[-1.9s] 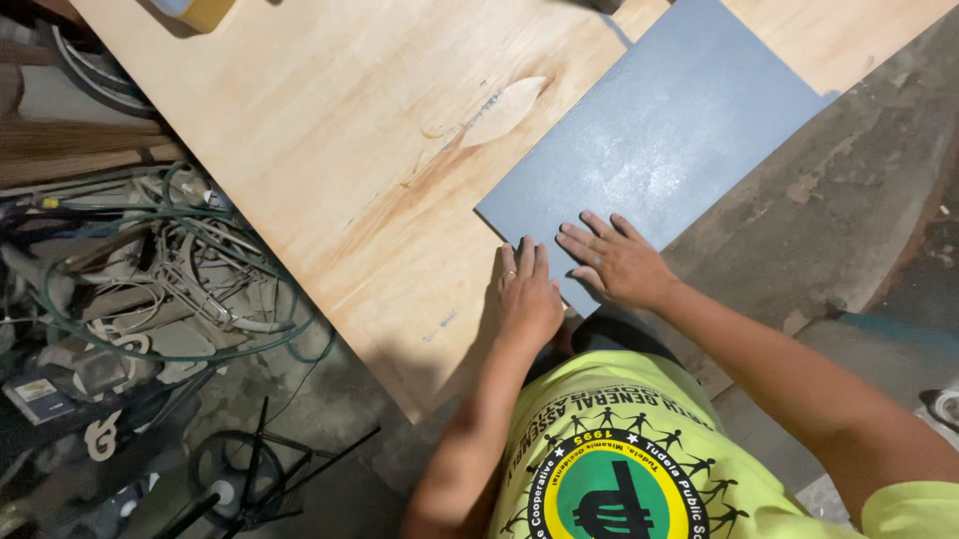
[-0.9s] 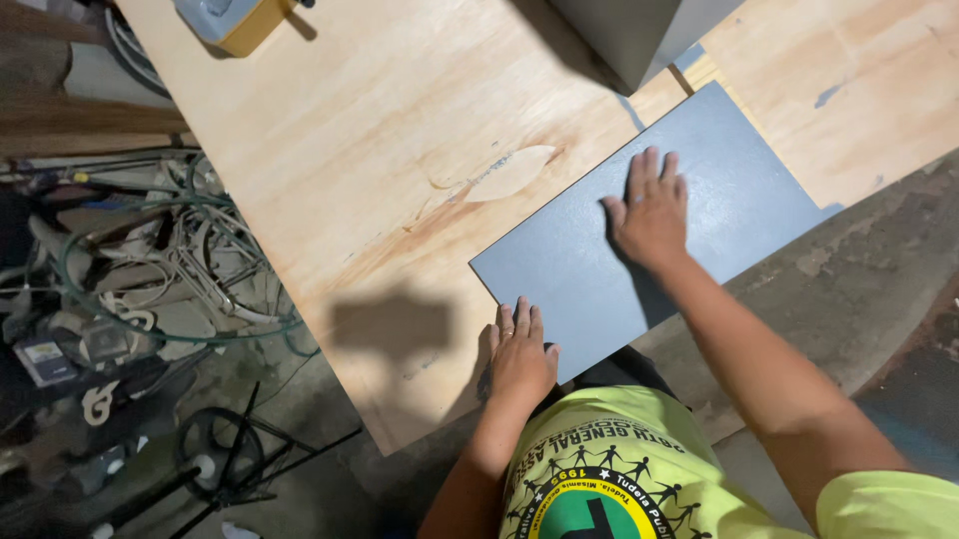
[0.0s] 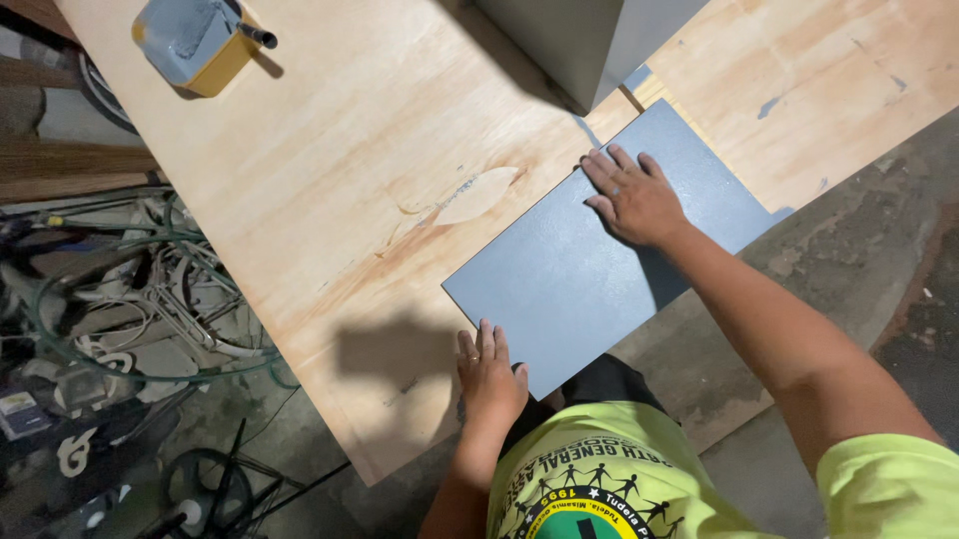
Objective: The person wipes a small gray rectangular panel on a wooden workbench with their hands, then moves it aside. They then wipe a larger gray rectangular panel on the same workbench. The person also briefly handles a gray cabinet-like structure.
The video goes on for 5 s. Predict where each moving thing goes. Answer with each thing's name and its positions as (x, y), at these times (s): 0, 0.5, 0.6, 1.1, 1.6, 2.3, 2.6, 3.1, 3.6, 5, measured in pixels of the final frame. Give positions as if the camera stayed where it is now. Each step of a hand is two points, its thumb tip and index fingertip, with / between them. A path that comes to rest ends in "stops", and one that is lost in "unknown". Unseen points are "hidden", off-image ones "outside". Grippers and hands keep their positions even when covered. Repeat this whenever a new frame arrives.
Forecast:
left hand: (524, 368)/(495, 331) (521, 367)/(496, 330) (520, 366)/(494, 330) (511, 374)/(485, 337) (479, 400)/(449, 363) (460, 370)/(449, 348) (447, 372)/(457, 360) (433, 368)/(459, 398) (445, 379)/(466, 418) (518, 415)/(506, 368)
right hand: (587, 199)/(582, 160) (635, 143)/(656, 109) (620, 156)/(643, 122) (501, 264)/(513, 221) (456, 313)/(446, 304) (528, 303)/(459, 326) (490, 387)/(444, 363) (490, 418)/(451, 393) (466, 467)/(461, 458) (554, 392)/(549, 350)

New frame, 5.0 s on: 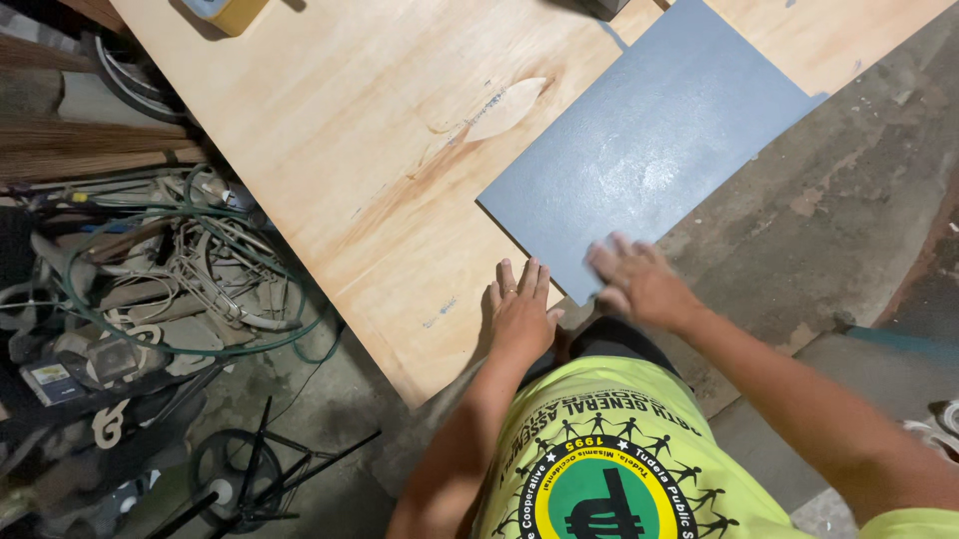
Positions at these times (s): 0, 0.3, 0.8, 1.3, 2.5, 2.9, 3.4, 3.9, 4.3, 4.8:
left hand: (560, 310)/(543, 270) (543, 311)/(536, 265) (531, 300)/(518, 257) (495, 306)/(479, 268) (483, 299)/(466, 273) (481, 316)/(463, 289) (485, 317)/(471, 292) (475, 297)/(466, 283) (495, 255)/(493, 234) (579, 294)/(558, 253)
right hand: (593, 294)/(584, 253) (572, 341)/(559, 306) (549, 332)/(539, 306) (532, 267)/(514, 234) (502, 221)/(505, 179) (491, 236)/(489, 198) (472, 285)/(446, 265) (533, 219)/(530, 190) (546, 284)/(540, 250) (634, 253)/(623, 215)

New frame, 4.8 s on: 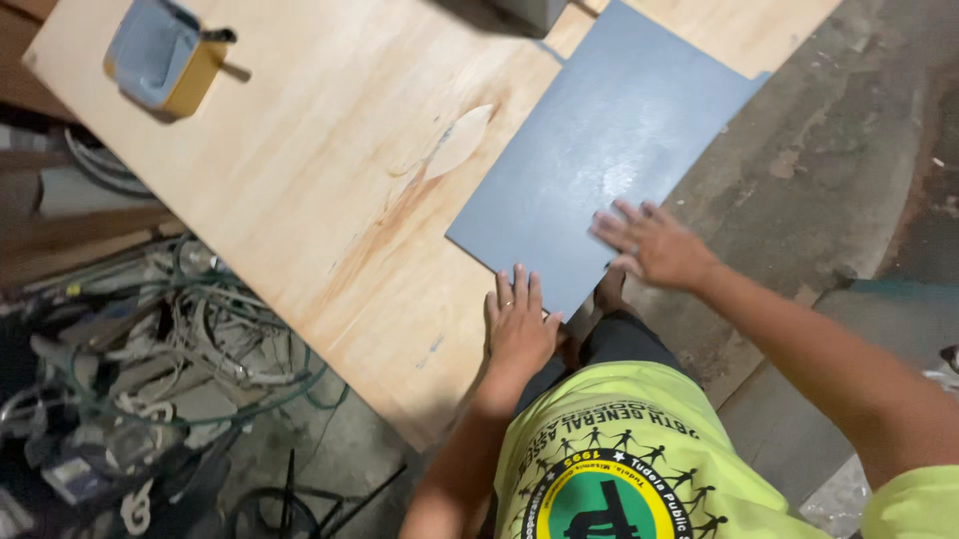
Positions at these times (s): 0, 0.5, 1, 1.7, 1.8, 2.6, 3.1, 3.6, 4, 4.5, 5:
left hand: (560, 314)/(533, 276) (588, 293)/(560, 262) (609, 266)/(580, 228) (627, 239)/(598, 216) (625, 228)/(601, 211) (702, 165)/(675, 175) (607, 297)/(583, 296) (615, 321)/(597, 321) (633, 297)/(617, 289) (655, 297)/(642, 278) (650, 320)/(641, 307)
right hand: (606, 264)/(588, 228) (581, 294)/(556, 252) (618, 172)/(609, 119) (677, 40)/(687, 15) (705, 52)/(708, 32) (760, 33)/(754, 35) (725, 50)/(715, 57) (694, 171)/(684, 174) (666, 275)/(660, 273) (683, 248)/(678, 244) (664, 245)/(663, 199)

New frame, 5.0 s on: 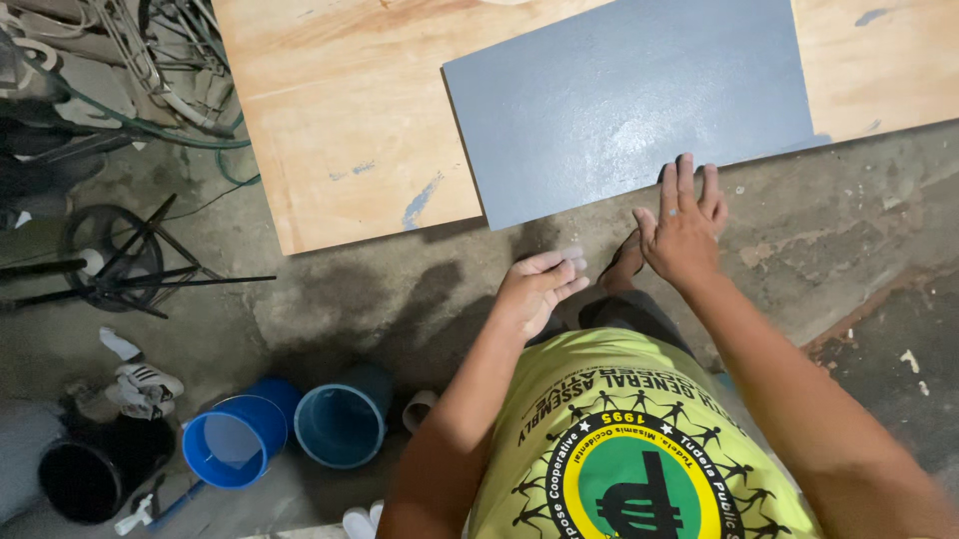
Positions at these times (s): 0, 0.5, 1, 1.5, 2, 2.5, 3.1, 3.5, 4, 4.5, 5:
left hand: (574, 263)/(575, 250) (562, 260)/(560, 247) (564, 259)/(562, 240) (568, 243)/(567, 224) (575, 245)/(570, 221) (573, 228)/(579, 213) (587, 222)/(585, 214) (587, 210)/(590, 203) (651, 198)/(656, 188) (725, 231)/(724, 197) (776, 262)/(791, 229)
right hand: (637, 210)/(670, 169) (606, 220)/(613, 185) (612, 208)/(619, 177) (658, 193)/(672, 163) (638, 197)/(663, 167) (600, 215)/(611, 177) (590, 236)/(588, 198) (582, 227)/(583, 233) (851, 198)/(785, 185) (755, 233)/(759, 228) (803, 270)/(798, 263)

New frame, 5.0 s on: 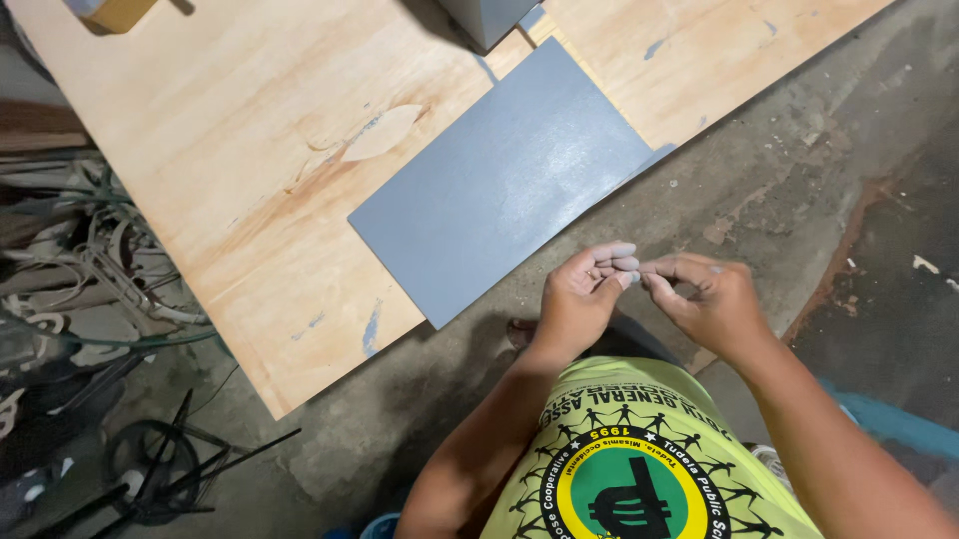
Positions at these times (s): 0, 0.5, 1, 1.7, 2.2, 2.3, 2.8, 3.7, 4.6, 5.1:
left hand: (630, 276)/(627, 246) (747, 199)/(751, 168) (905, 57)/(903, 31) outside outside outside outside outside outside outside
right hand: (649, 276)/(642, 272) (754, 195)/(762, 207) (902, 73)/(898, 75) outside outside outside outside outside outside outside

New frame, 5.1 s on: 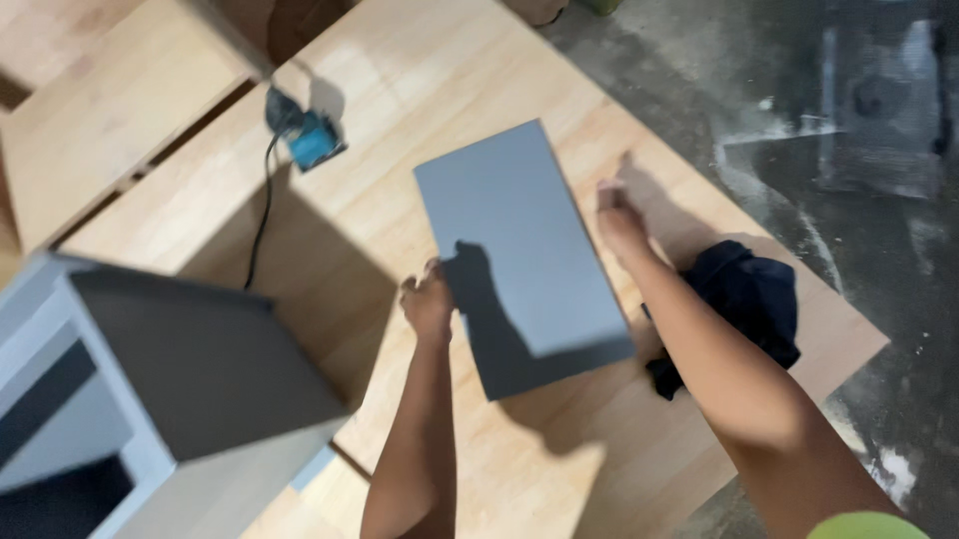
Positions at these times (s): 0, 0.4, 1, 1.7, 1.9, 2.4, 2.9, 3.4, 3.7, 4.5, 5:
left hand: (433, 264)/(436, 262) (445, 384)/(451, 382) outside outside outside outside outside outside outside outside outside
right hand: (602, 181)/(606, 194) (509, 319)/(506, 305) outside outside outside outside outside outside outside outside outside

